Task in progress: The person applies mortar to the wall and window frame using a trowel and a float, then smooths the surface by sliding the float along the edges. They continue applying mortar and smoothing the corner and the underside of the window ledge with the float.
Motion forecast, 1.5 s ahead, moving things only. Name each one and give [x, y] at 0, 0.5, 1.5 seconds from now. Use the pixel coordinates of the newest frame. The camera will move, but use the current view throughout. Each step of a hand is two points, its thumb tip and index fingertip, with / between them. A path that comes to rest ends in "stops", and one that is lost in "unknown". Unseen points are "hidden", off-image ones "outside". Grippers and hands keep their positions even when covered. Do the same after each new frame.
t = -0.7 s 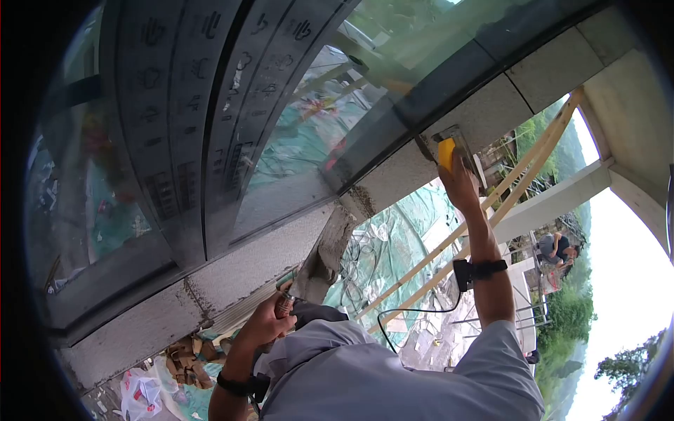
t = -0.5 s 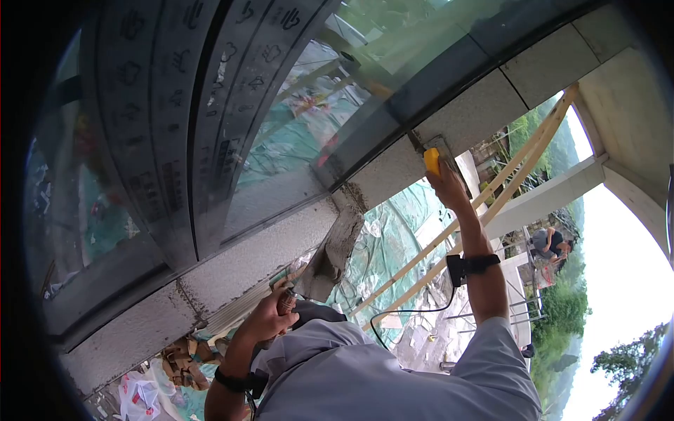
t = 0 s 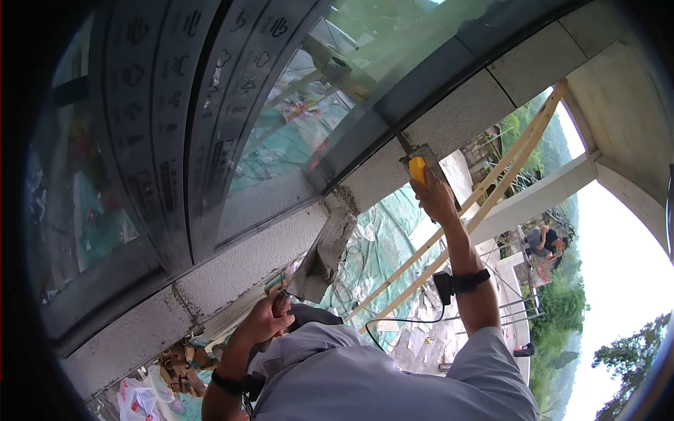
yellow-handled float: [421, 171] [403, 150] [406, 231]
mortar trowel with brown handle: [313, 273] [304, 276] [350, 255]
left hand: [294, 318]/[288, 308] [288, 325]/[282, 314] [344, 304]/[338, 298]
right hand: [415, 179]/[425, 176] [392, 153]/[402, 154] [432, 232]/[405, 233]

